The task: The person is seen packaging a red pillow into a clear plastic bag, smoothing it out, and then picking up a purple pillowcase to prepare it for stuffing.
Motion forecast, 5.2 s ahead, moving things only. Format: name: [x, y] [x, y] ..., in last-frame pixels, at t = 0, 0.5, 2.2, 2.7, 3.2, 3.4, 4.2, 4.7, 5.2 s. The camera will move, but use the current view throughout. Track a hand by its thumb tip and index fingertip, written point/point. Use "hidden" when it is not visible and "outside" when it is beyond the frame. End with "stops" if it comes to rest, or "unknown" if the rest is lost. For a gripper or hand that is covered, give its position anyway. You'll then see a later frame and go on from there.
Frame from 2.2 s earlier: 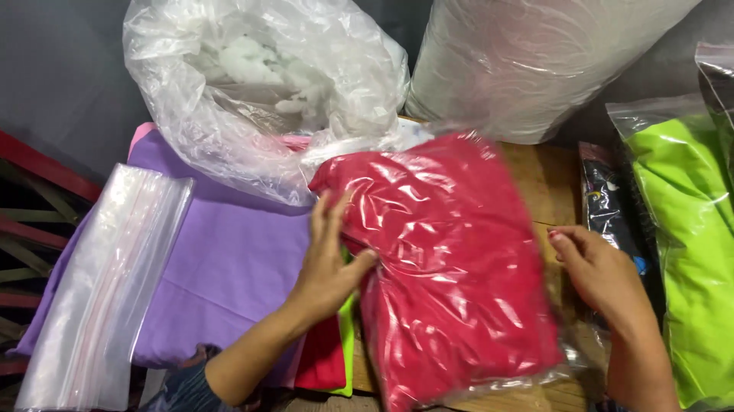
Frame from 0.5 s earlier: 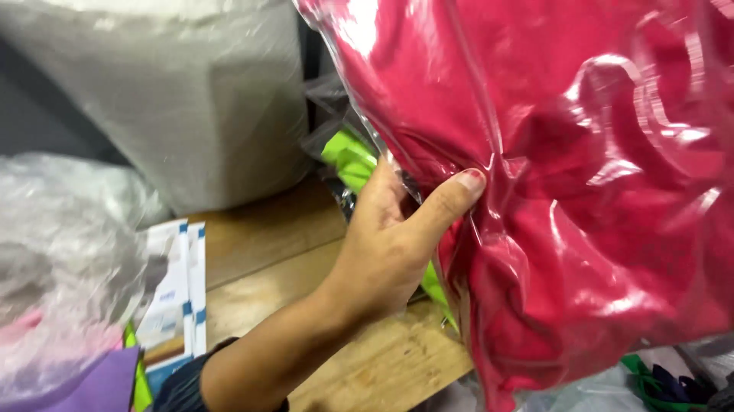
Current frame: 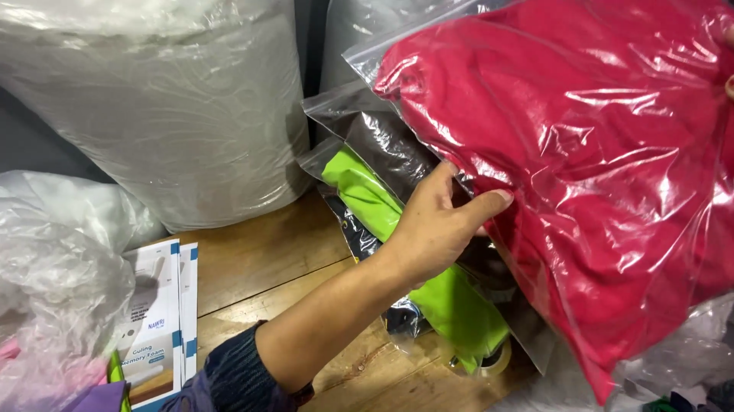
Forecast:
red pillow in clear plastic bag: [585, 154] [541, 150] [512, 181] [517, 189] [503, 179] [503, 182] [482, 187] [205, 193] [205, 193]
left hand: [508, 195]/[501, 167] [465, 174]/[461, 152] [424, 191]/[415, 177] [555, 161]/[502, 126] [513, 183]/[486, 121] [506, 201]/[484, 139] [486, 222]/[468, 152] outside/[284, 350] outside

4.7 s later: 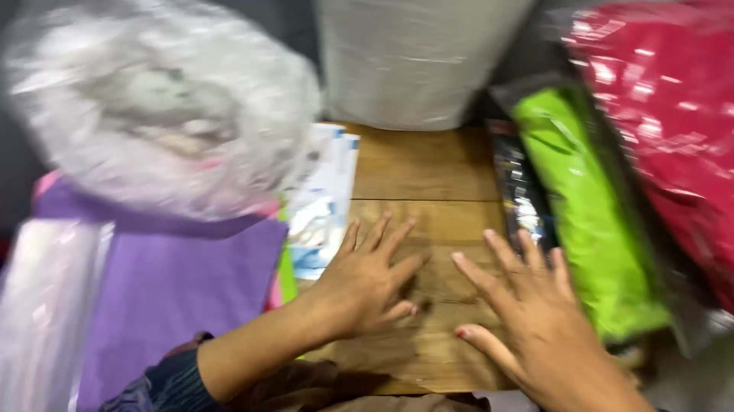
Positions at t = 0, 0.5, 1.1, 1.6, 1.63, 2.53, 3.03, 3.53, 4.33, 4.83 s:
purple pillowcase: [178, 298] [178, 298] [184, 309] [192, 293] [200, 282] [413, 197] [403, 270] [403, 277] [431, 196] [418, 182]
stack of clear plastic bags: [48, 315] [48, 315] [48, 315] [23, 380] [35, 379] [107, 323] stops
left hand: [412, 309]/[428, 253] [273, 306]/[238, 266] [260, 292]/[245, 264] [194, 331]/[188, 278] [183, 335]/[177, 280] [256, 188]/[277, 209] [359, 205]/[374, 166] [359, 261]/[383, 180] [223, 193]/[205, 189] [229, 165]/[233, 122]
right hand: [462, 333]/[459, 260] [296, 278]/[290, 238] [290, 242]/[285, 241] [319, 203]/[313, 205] [331, 191]/[326, 194] [480, 142]/[505, 110] [374, 202]/[371, 170] [389, 200]/[381, 175] unknown

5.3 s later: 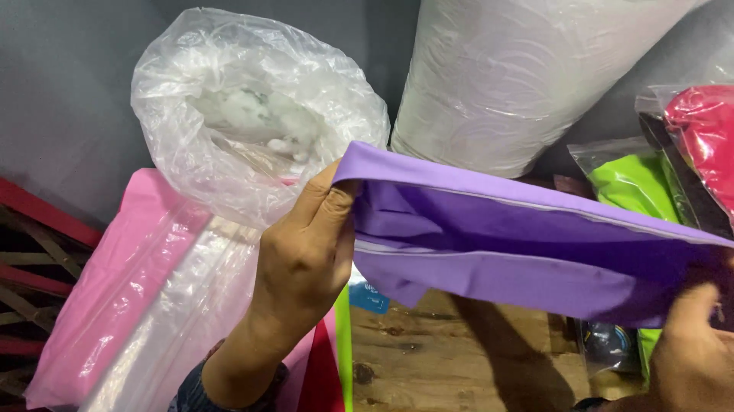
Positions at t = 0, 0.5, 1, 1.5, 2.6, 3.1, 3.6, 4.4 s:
purple pillowcase: [522, 240] [434, 272] [458, 260] [440, 275] [457, 274] [430, 273] [443, 284] [450, 283]
left hand: [342, 209]/[363, 165] [359, 267]/[376, 233] [377, 290]/[379, 244] [359, 242]/[374, 228] [353, 285]/[366, 245] [348, 239]/[358, 227] [334, 258]/[349, 231] [342, 264]/[362, 247]
right hand: [684, 278]/[707, 242] [479, 284]/[496, 251] [562, 268]/[549, 249] [507, 313]/[494, 287] [535, 269]/[526, 255] [526, 300]/[506, 272] [529, 307]/[520, 269] [532, 295]/[529, 269]

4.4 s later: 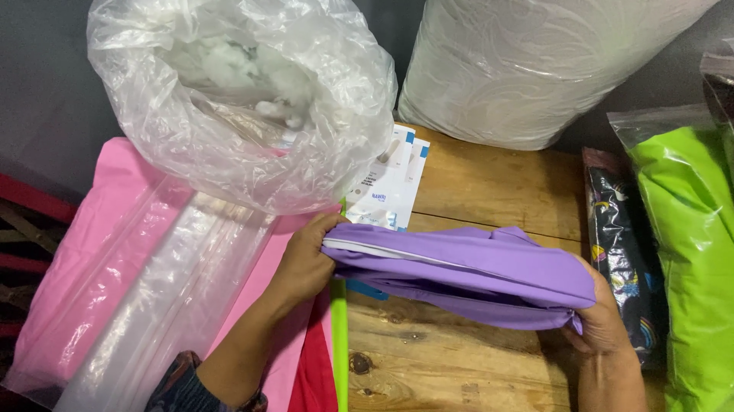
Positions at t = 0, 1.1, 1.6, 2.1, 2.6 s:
purple pillowcase: [459, 275] [440, 268] [455, 277] [440, 271] [442, 290]
left hand: [339, 252]/[362, 233] [350, 233]/[365, 216] [336, 250]/[359, 236] [347, 258]/[363, 220] [351, 297]/[373, 276]
right hand: [550, 290]/[548, 259] [546, 289]/[530, 259] [567, 306]/[549, 248] [542, 275]/[525, 276] [512, 307]/[520, 257]

